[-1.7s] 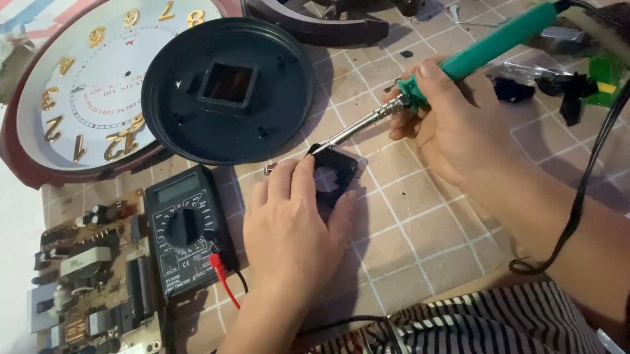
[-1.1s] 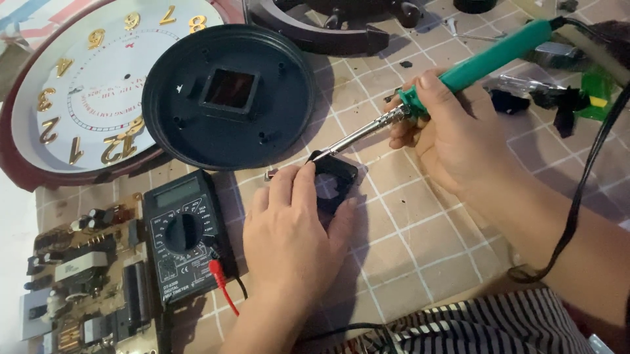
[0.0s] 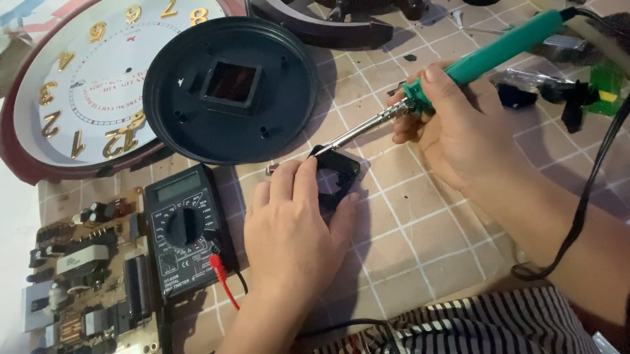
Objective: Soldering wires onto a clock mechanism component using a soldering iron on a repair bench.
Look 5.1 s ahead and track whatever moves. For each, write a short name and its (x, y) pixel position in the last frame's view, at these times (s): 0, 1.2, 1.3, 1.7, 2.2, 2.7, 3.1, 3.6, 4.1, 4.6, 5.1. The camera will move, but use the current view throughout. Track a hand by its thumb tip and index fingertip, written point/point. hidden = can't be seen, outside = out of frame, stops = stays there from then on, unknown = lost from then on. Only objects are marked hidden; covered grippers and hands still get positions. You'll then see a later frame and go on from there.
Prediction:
green-handled soldering iron: (435, 85) (434, 86) (433, 86) (434, 85) (435, 85) (434, 86) (431, 98) (458, 79) (429, 95) (422, 95) (417, 100)
left hand: (352, 198)/(312, 161) (352, 198)/(311, 160) (352, 198)/(313, 160) (353, 197)/(313, 161) (350, 197)/(312, 160) (349, 199)/(312, 160) (346, 202)/(311, 174) (339, 201)/(301, 171) (339, 198)/(304, 172) stops
right hand: (428, 70)/(415, 84) (428, 73)/(416, 83) (429, 71)/(416, 83) (428, 70)/(415, 84) (429, 70)/(416, 84) (427, 70)/(417, 84) (428, 79)/(418, 90) (472, 70)/(444, 67) (429, 83)/(399, 91) (431, 94)/(400, 98) (425, 97)/(396, 105)

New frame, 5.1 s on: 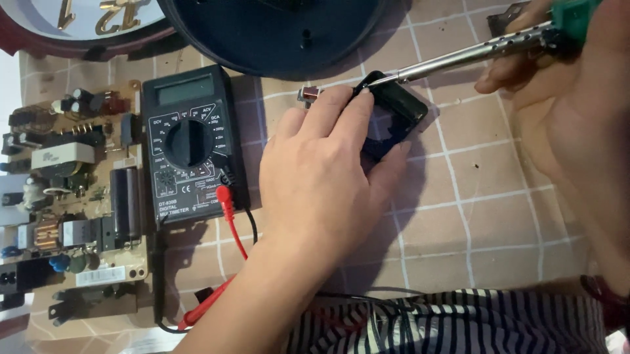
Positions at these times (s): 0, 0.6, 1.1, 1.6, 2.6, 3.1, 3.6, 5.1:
green-handled soldering iron: (574, 24) (582, 21) (592, 15) (605, 16) (601, 20) (599, 37) (588, 41) (573, 37)
left hand: (400, 146)/(368, 98) (403, 145)/(374, 98) (405, 144)/(374, 95) (405, 141)/(374, 87) (405, 141)/(375, 84) (406, 144)/(374, 86) (406, 144)/(377, 80) (410, 141)/(374, 89)
right hand: (616, 12)/(517, 31) outside/(526, 25) outside outside/(542, 20) outside/(541, 17) outside/(606, 1) outside/(571, 12) outside/(550, 8)

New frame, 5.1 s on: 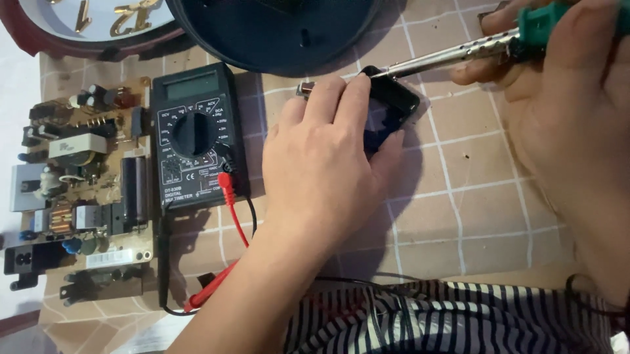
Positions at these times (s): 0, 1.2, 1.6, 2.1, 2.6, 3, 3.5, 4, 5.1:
green-handled soldering iron: (541, 31) (551, 29) (548, 33) (541, 37) (541, 37) (538, 41) (536, 46) (536, 45) (554, 36)
right hand: (595, 9)/(524, 6) (602, 13)/outside (593, 22)/(540, 4) (579, 34)/(543, 6) (586, 33)/(542, 8) (583, 33)/(544, 8) (579, 34)/(551, 15) (579, 34)/(552, 15) (603, 32)/(555, 2)

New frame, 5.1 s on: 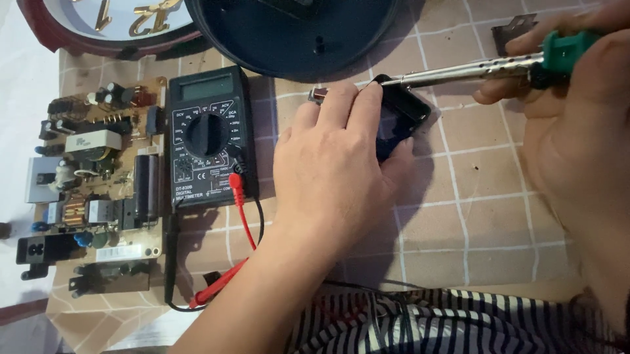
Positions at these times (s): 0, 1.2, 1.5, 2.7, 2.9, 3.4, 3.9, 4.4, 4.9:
green-handled soldering iron: (566, 57) (564, 65) (550, 70) (565, 61) (564, 63) (606, 34) (594, 51) (576, 60) (583, 79)
left hand: (403, 145)/(375, 93) (408, 144)/(374, 91) (407, 146)/(375, 93) (403, 147)/(374, 93) (405, 147)/(375, 93) (403, 146)/(365, 80) (402, 155)/(375, 103) (403, 156)/(380, 92) (400, 154)/(385, 90)
right hand: (616, 57)/(568, 23) (615, 68)/(571, 28) (606, 65)/(566, 35) (618, 55)/(575, 32) (614, 59)/(573, 29) outside/(545, 31) (616, 57)/(538, 39) (608, 50)/(526, 51) (502, 84)/(517, 50)

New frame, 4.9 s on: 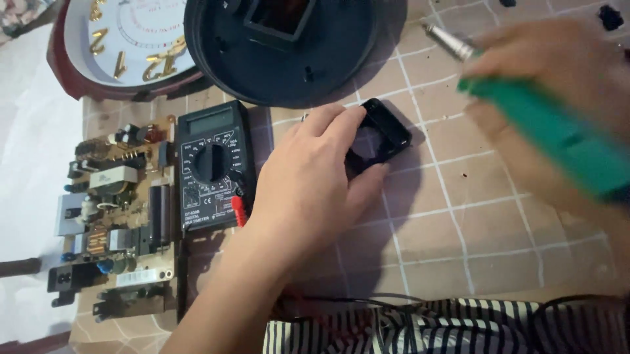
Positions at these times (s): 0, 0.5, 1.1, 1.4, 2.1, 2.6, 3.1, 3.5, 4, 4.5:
green-handled soldering iron: (512, 98) (464, 136) (466, 134) (489, 137) stops
small black square clock mechanism casing: (376, 136) (374, 132) (383, 132) (382, 134) (387, 144) (386, 150) (392, 133) (373, 129) stops
left hand: (381, 171)/(362, 114) (390, 144)/(370, 127) (372, 102)/(359, 112) (355, 106)/(358, 112) (331, 129)/(359, 121) (351, 120)/(379, 105) (405, 110)/(377, 102) (431, 213)/(368, 88) (398, 191)/(364, 94) (393, 177)/(361, 97)
right hand: (466, 101)/(472, 72) (490, 136)/(431, 128) (487, 140)/(443, 126) (488, 141)/(451, 122) (517, 116)/(466, 119) (515, 118)/(468, 121) (529, 102)/(473, 100) (419, 110)/(406, 109) (424, 119)/(403, 119) (437, 113)/(434, 107)

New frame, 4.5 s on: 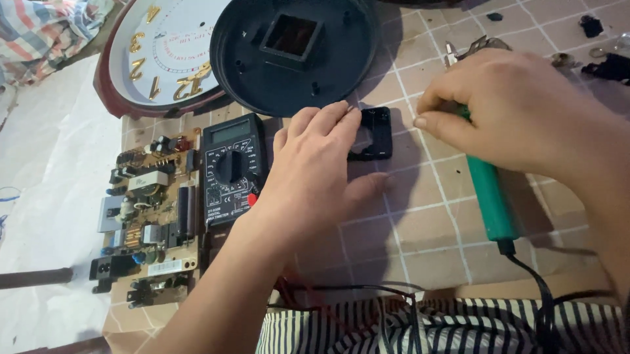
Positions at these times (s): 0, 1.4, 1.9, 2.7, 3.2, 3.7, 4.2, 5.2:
small black square clock mechanism casing: (366, 135) (377, 136) (386, 147) (384, 158) (390, 159) (390, 159) (387, 156) (385, 146)
tiny metal wire piece: hidden hidden hidden (406, 124) (402, 120) (396, 106) (394, 100) (405, 103)
left hand: (387, 179)/(357, 110) (384, 173)/(361, 95) (407, 189)/(382, 103) (402, 190)/(385, 122) (402, 194)/(401, 112) (406, 194)/(399, 111) (401, 187)/(394, 105) (399, 181)/(402, 132)
right hand: (424, 121)/(424, 117) (405, 114)/(402, 106) (423, 116)/(403, 114) (424, 126)/(414, 118) (422, 127)/(416, 115) (411, 117)/(413, 110) (407, 101)/(407, 100) (416, 97)/(397, 103)

